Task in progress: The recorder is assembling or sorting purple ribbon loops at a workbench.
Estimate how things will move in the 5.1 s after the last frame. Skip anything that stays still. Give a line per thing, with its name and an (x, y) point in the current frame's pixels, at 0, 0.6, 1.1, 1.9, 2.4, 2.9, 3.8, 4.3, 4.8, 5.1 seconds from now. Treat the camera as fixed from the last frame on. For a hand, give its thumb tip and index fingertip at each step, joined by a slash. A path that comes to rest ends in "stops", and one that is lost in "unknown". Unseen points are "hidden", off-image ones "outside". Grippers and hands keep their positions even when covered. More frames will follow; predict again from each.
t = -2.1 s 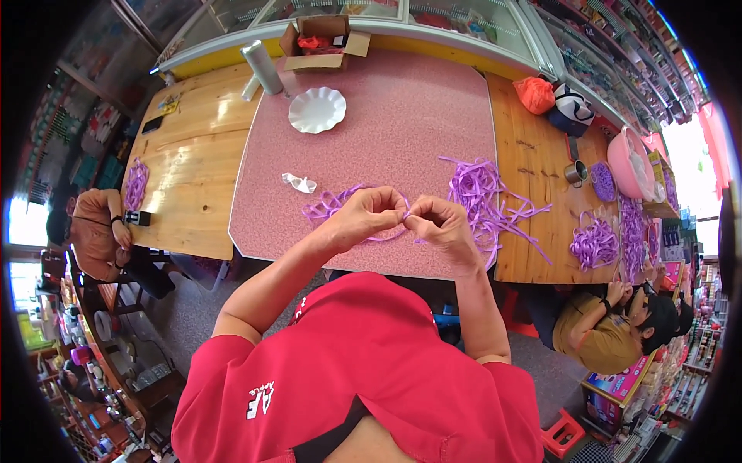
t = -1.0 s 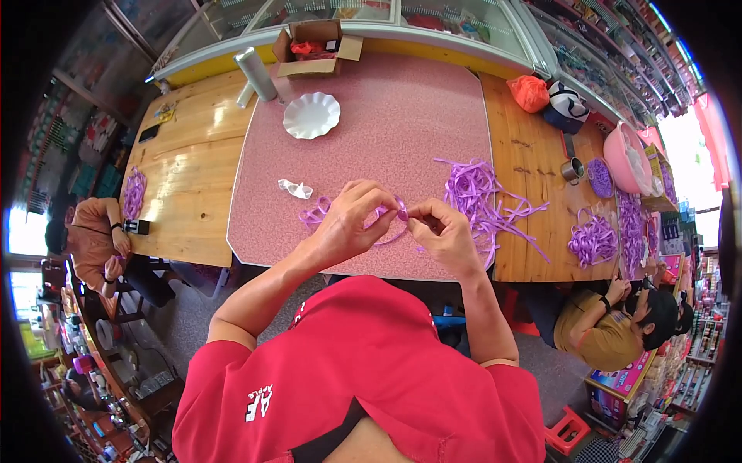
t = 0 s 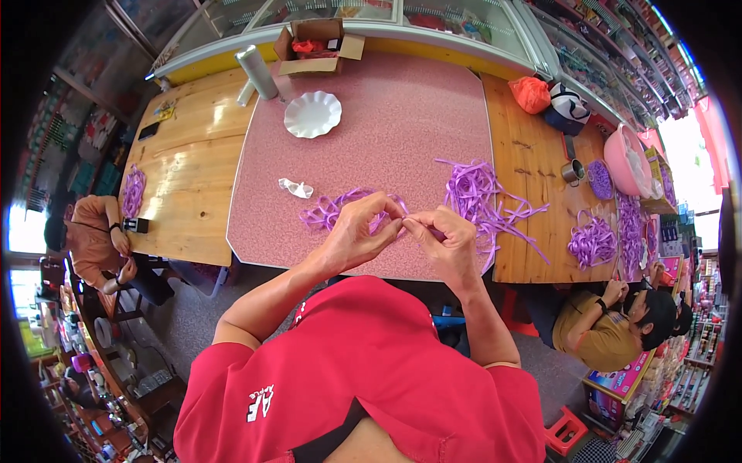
purple satin ribbon strand: (403, 222) (406, 219) (407, 219) (412, 220) (398, 227) (364, 239) (371, 235) (402, 233) (379, 217) (367, 216)
left hand: (398, 224)/(398, 216) (400, 223)/(399, 218) (400, 223)/(399, 217) (408, 225)/(413, 211) (385, 231)/(385, 225) (333, 214)/(329, 216) (364, 231)/(375, 208) (401, 243)/(401, 235) (324, 202)/(321, 208) (262, 190)/(261, 202)
right hand: (414, 228)/(412, 215) (416, 222)/(417, 216) (417, 224)/(413, 213) (419, 222)/(420, 223) (408, 228)/(413, 228) (393, 254)/(398, 243) (394, 242)/(397, 241) (406, 234)/(404, 232) (439, 238)/(437, 239) (466, 235)/(464, 238)

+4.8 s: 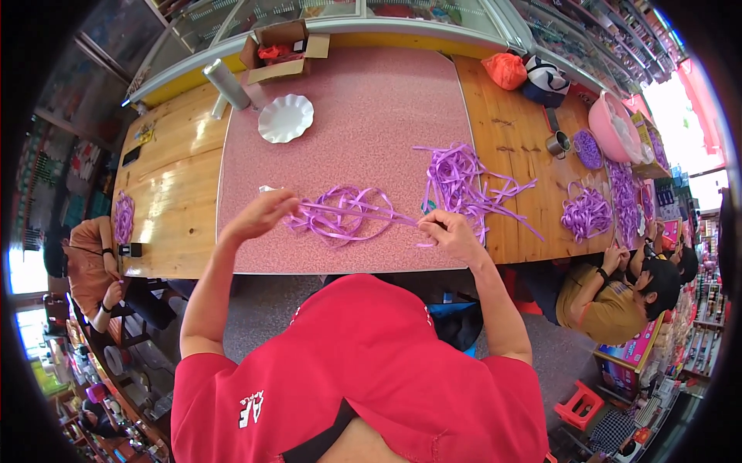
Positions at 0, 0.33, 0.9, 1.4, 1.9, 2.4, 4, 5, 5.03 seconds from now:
purple satin ribbon strand: (357, 213) (347, 213) (360, 199) (403, 214) (423, 216) (422, 185) (403, 221) (406, 204) (406, 204)
left hand: (300, 205)/(299, 211) (242, 201)/(243, 211) (228, 199)/(233, 212) (274, 199)/(273, 193) (407, 196)/(440, 200) (284, 157)/(305, 146) (399, 193)/(400, 191) (400, 209)/(401, 205) (400, 209)/(401, 205)
right hand: (422, 227)/(420, 228) (451, 220)/(449, 224) (498, 208)/(493, 207) (490, 217)/(490, 209) (429, 227)/(430, 222) (578, 228)/(582, 219) (413, 187)/(413, 180) (416, 206)/(413, 197) (415, 206)/(413, 198)

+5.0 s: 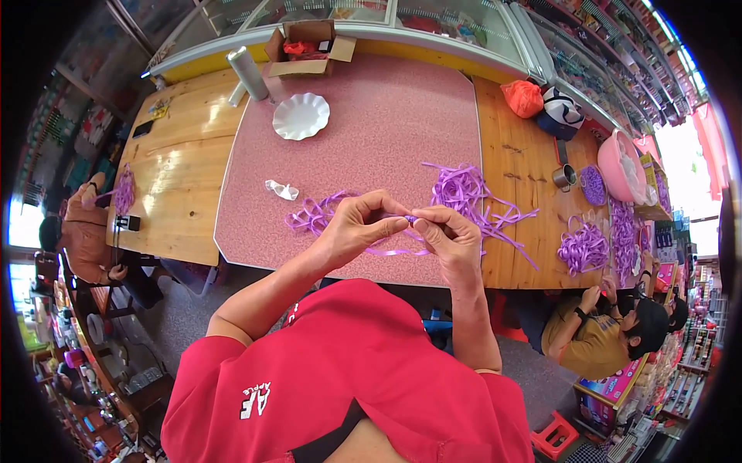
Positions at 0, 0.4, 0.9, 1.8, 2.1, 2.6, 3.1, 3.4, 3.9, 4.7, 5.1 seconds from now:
purple satin ribbon strand: (409, 220) (407, 216) (406, 221) (393, 251) (394, 256) (398, 221) (351, 224) hidden hidden hidden hidden
purple satin ribbon strand: hidden hidden hidden hidden hidden hidden (431, 240) (427, 223) (421, 248) (369, 210) (368, 204)
left hand: (403, 224)/(404, 220) (402, 221)/(401, 218) (405, 227)/(403, 223) (404, 230)/(397, 225) (405, 231)/(395, 231) (388, 206)/(391, 225) (324, 206)/(320, 200) (351, 226)/(351, 219) (387, 218)/(385, 226) (368, 202)/(367, 213) (360, 202)/(360, 220)
right hand: (418, 223)/(417, 215) (414, 226)/(416, 219) (414, 227)/(416, 220) (410, 230)/(409, 221) (405, 238)/(407, 230) (412, 230)/(407, 217) (439, 234)/(440, 230) (406, 239)/(411, 232) (428, 226)/(431, 225) (371, 215)/(370, 204) (373, 216)/(372, 208)

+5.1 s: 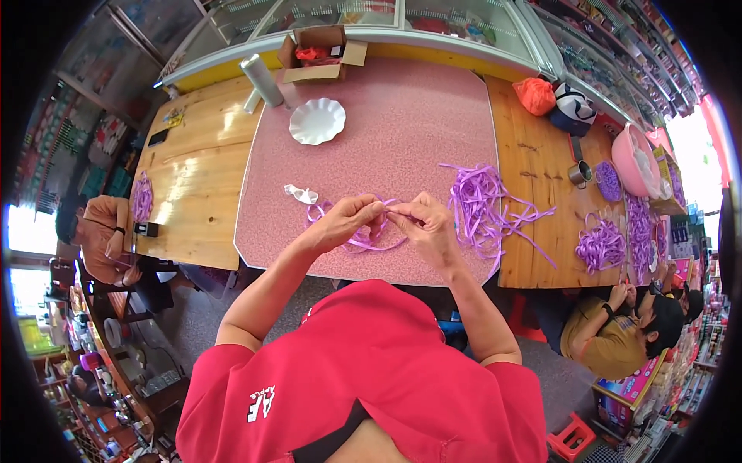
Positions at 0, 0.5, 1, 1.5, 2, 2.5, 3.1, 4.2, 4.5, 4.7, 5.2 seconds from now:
purple satin ribbon strand: (387, 205) (397, 211) (403, 206) (413, 225) (415, 204) (415, 207) (411, 211) (401, 206) stops
left hand: (379, 203)/(379, 220) (390, 217)/(392, 208) (385, 209)/(385, 211) (408, 224)/(409, 220) (402, 202)/(404, 205) (388, 200)/(392, 202) (401, 227)/(404, 221) (390, 223)/(392, 216) (390, 217)/(389, 215) (389, 221)/(391, 213) (392, 225)/(394, 220)
right hand: (392, 217)/(391, 208) (402, 218)/(403, 211) (420, 212)/(418, 210) (418, 211)/(414, 221) (429, 210)/(422, 215) (437, 209)/(433, 207) (416, 210)/(412, 219) (406, 215)/(404, 215) (405, 213)/(400, 213) (403, 214)/(400, 208) (402, 207)/(399, 219)

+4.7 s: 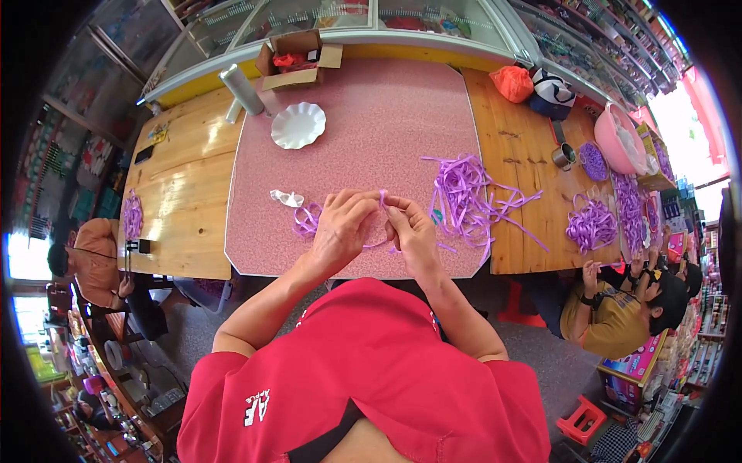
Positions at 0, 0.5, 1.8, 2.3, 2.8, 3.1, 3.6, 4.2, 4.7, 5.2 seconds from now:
purple satin ribbon strand: (383, 198) (384, 199) (381, 207) (382, 210) (394, 209) (396, 210) (393, 205) (392, 207) (393, 214) (396, 223)
left hand: (375, 215)/(375, 207) (378, 219)/(379, 214) (375, 208)/(369, 201) (378, 210)/(370, 205) (391, 213)/(389, 203) (388, 219)/(394, 209) (388, 216)/(390, 208) (381, 208)/(379, 202) (387, 219)/(383, 212) (390, 227)/(385, 223)
right hand: (388, 207)/(384, 202) (386, 201)/(384, 213) (383, 207)/(382, 211) (382, 212)/(382, 215) (401, 211)/(399, 217) (404, 210)/(401, 216) (401, 206)/(398, 213) (399, 214)/(393, 212) (399, 221)/(398, 218) (400, 227)/(399, 223)

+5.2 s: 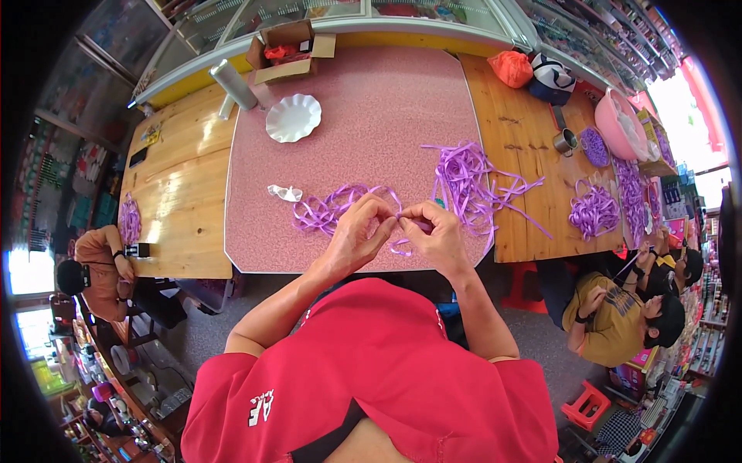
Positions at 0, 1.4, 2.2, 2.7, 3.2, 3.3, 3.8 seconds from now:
purple satin ribbon strand: (399, 216) (412, 213) (410, 238) (413, 233) (454, 204) (447, 207) (396, 217)
left hand: (393, 221)/(388, 216) (404, 212)/(405, 214) (395, 231)/(394, 228) (388, 223)/(382, 236) (400, 211)/(401, 212) (379, 207)/(379, 209) (288, 216)/(287, 220)
right hand: (403, 220)/(402, 216) (423, 216)/(421, 206) (413, 223)/(415, 225) (425, 216)/(425, 222) (539, 173)/(527, 174) (545, 180)/(535, 179) (515, 192)/(508, 194)

